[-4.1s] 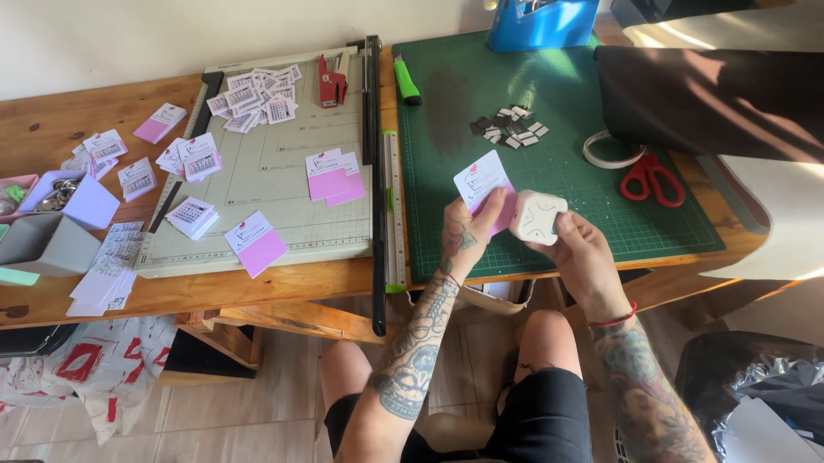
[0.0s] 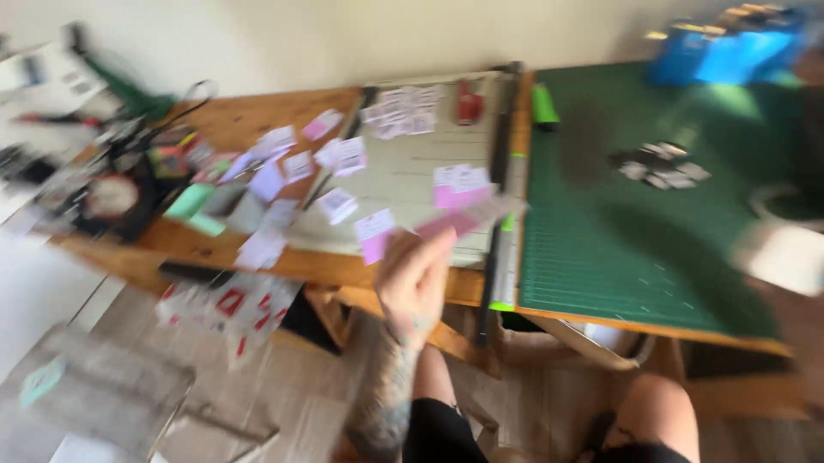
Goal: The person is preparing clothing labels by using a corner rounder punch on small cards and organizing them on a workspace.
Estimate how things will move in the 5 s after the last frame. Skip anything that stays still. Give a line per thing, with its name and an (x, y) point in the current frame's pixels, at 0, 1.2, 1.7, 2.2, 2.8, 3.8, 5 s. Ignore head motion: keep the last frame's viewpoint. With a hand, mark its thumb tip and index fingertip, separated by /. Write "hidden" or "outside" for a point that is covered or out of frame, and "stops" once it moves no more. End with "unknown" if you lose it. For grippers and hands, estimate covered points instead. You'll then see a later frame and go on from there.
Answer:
white corner rounder punch: (783, 255) (719, 281) (719, 286) (721, 273) (722, 269) (719, 249) (705, 263)
pink and white label card: (466, 219) (640, 251) (633, 274) (641, 261) (641, 260) (612, 210) (639, 224)
left hand: (444, 242)/(449, 235) (619, 273)/(611, 257) (640, 271)/(630, 276) (651, 260)/(639, 265) (657, 255)/(641, 257) (607, 217)/(616, 216) (659, 246)/(644, 247)
right hand: (745, 275)/(769, 245) (771, 295)/(722, 252) (771, 293)/(717, 268) (778, 277)/(720, 255) (779, 269)/(722, 248) (765, 255)/(728, 241) (754, 267)/(705, 236)

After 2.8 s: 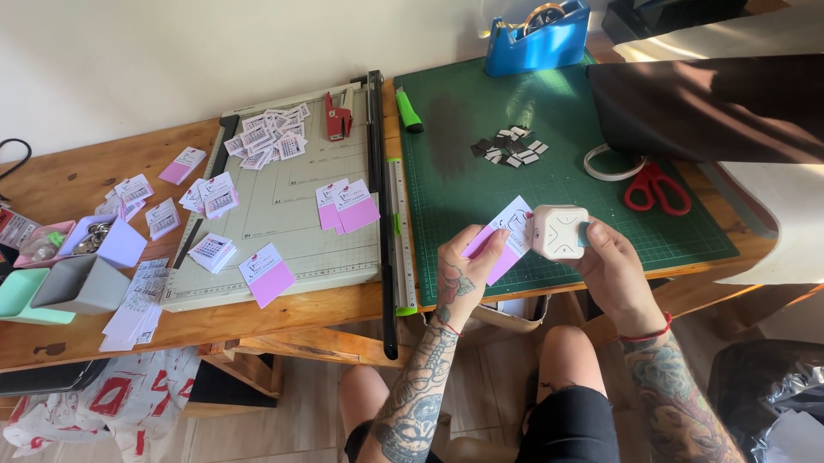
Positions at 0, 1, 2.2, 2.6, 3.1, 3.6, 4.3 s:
white corner rounder punch: (560, 231) (557, 214) (546, 230) (546, 234) (529, 247) (582, 209) (552, 220)
pink and white label card: (501, 239) (466, 201) (490, 208) (488, 210) (483, 215) (480, 216) (490, 217)
left hand: (510, 233)/(502, 236) (462, 209)/(471, 206) (508, 224)/(500, 227) (508, 225)/(501, 229) (499, 228)/(500, 228) (458, 227)/(456, 223) (472, 233)/(466, 222)
right hand: (595, 222)/(558, 213) (586, 213)/(561, 206) (578, 226)/(543, 206) (571, 228)/(546, 214) (559, 241)/(530, 224) (607, 207)/(586, 198) (590, 211)/(554, 220)

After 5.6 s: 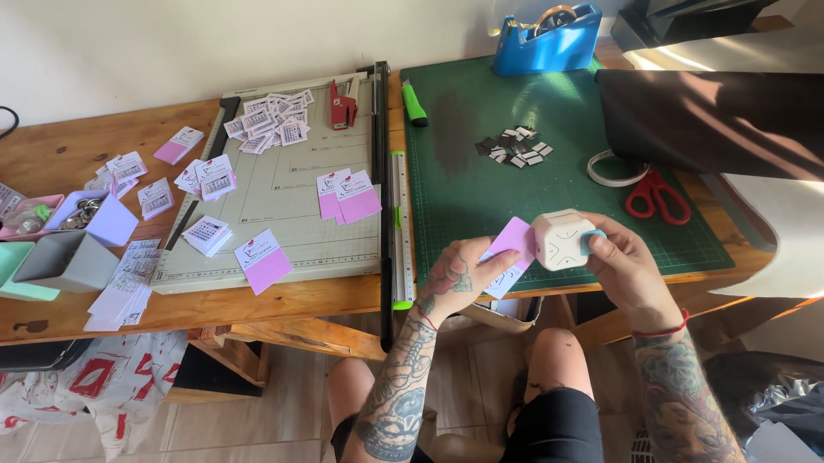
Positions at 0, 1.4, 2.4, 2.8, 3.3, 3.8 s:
white corner rounder punch: (563, 239) (558, 233) (541, 238) (545, 239) (553, 236) (553, 236)
pink and white label card: (507, 256) (483, 210) (488, 213) (491, 218) stops
left hand: (514, 254)/(502, 269) (471, 209)/(481, 218) (508, 218)/(506, 235) (498, 226)/(500, 234) (509, 230)/(500, 224) (510, 231)/(499, 246)
right hand: (595, 236)/(570, 217) (598, 223)/(560, 223) (571, 230)/(536, 215) (579, 230)/(542, 218) (587, 237)/(556, 220) (586, 235)/(553, 219)

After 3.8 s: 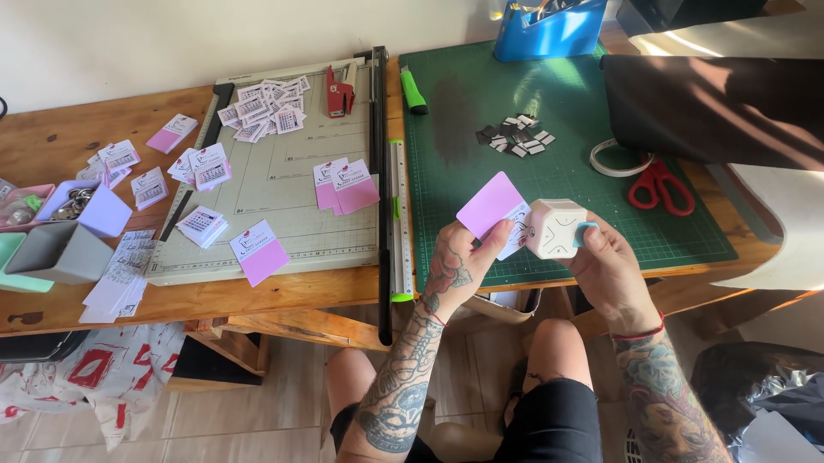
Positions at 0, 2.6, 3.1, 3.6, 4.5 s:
white corner rounder punch: (556, 229) hidden hidden hidden (497, 235)
pink and white label card: (496, 213) (348, 196) stops
pink and white label card: (259, 253) (258, 258) (259, 253) (210, 187) (490, 458)
left hand: (512, 224)/(501, 239) (268, 282)/(279, 258) (270, 278)/(278, 254) (205, 202)/(212, 194) outside/(496, 404)

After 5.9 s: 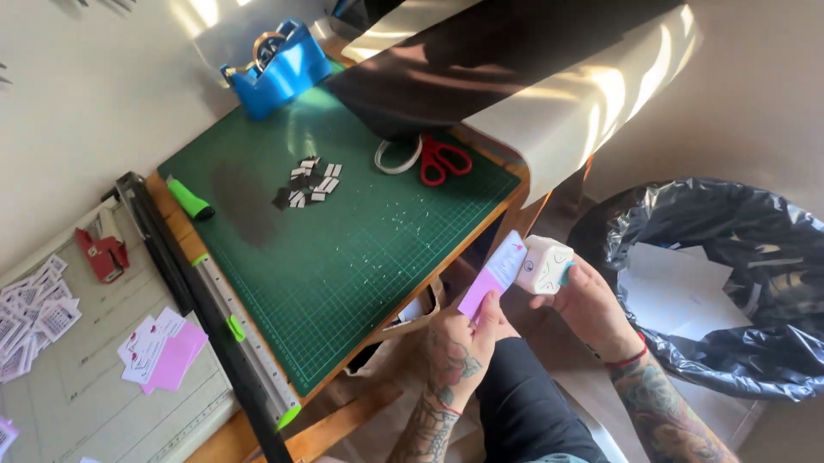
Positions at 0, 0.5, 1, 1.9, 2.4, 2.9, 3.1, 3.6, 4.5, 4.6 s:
white corner rounder punch: (545, 265) (607, 282) (588, 306) (569, 366) (724, 314) (608, 346) (645, 298) (656, 302) (656, 308) (658, 309)
pink and white label card: (494, 275) (488, 337) (483, 376) (550, 339) (706, 287) (578, 318) (574, 300) (613, 302) stops
right hand: (572, 269)/(532, 242) (626, 274)/(611, 278) (600, 294)/(589, 302) (602, 356)/(567, 338) (689, 337)/(687, 330) (632, 332)/(601, 320) (673, 294)/(639, 290) (687, 300)/(657, 288) (686, 307)/(658, 297) (687, 307)/(658, 298)

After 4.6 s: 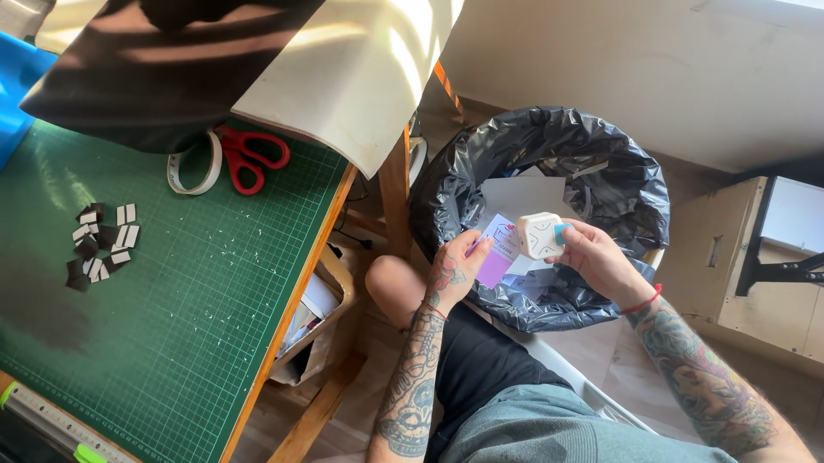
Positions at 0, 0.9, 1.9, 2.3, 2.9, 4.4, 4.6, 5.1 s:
white corner rounder punch: (541, 235) (569, 210) (534, 237) (535, 240) (536, 241) (529, 230) (530, 228) (536, 228)
pink and white label card: (497, 250) (480, 223) (488, 223) (487, 228) (488, 228) (473, 223) (472, 222) (487, 231)
left hand: (489, 243)/(487, 252) (476, 219)/(478, 229) (493, 228)/(482, 238) (499, 233)/(486, 257) (499, 234)/(485, 261) (456, 237)/(458, 238) (456, 238)/(458, 239) (477, 239)/(477, 243)
right hand: (564, 228)/(540, 222) (592, 204)/(573, 209) (563, 231)/(533, 229) (563, 238)/(537, 226) (565, 240)/(538, 228) (559, 227)/(530, 221) (562, 227)/(532, 221) (563, 228)/(535, 217)

